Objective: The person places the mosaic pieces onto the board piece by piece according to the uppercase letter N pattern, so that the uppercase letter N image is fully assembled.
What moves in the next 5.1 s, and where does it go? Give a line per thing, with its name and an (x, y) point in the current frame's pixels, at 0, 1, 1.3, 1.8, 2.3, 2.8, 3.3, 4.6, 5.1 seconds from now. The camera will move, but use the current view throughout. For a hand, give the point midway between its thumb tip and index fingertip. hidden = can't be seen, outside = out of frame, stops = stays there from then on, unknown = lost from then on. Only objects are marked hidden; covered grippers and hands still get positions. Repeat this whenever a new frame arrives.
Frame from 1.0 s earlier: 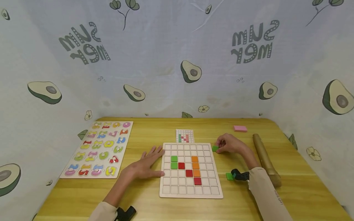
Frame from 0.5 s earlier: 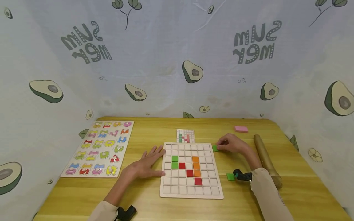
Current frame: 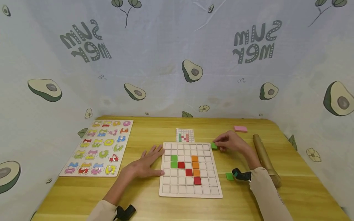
green square mosaic tile: (214, 145) (203, 148) (197, 151) (189, 156) (181, 163) (176, 170) (174, 172) stops
right hand: (222, 145) (211, 147) (206, 150) (197, 156) (188, 163) (183, 170) (181, 173) (193, 172) (219, 172)

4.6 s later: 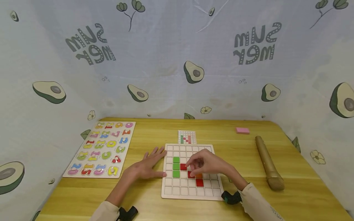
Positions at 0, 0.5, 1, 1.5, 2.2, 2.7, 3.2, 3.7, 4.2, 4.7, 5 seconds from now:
green square mosaic tile: (232, 177) (232, 177) (232, 176) (227, 170) (222, 163) (221, 161) (220, 161) (213, 157) (202, 160) (195, 165) (190, 171)
right hand: (195, 173) (221, 173) (235, 175) (232, 170) (230, 166) (230, 165) (229, 164) (219, 159) (209, 159) (202, 165) (196, 170)

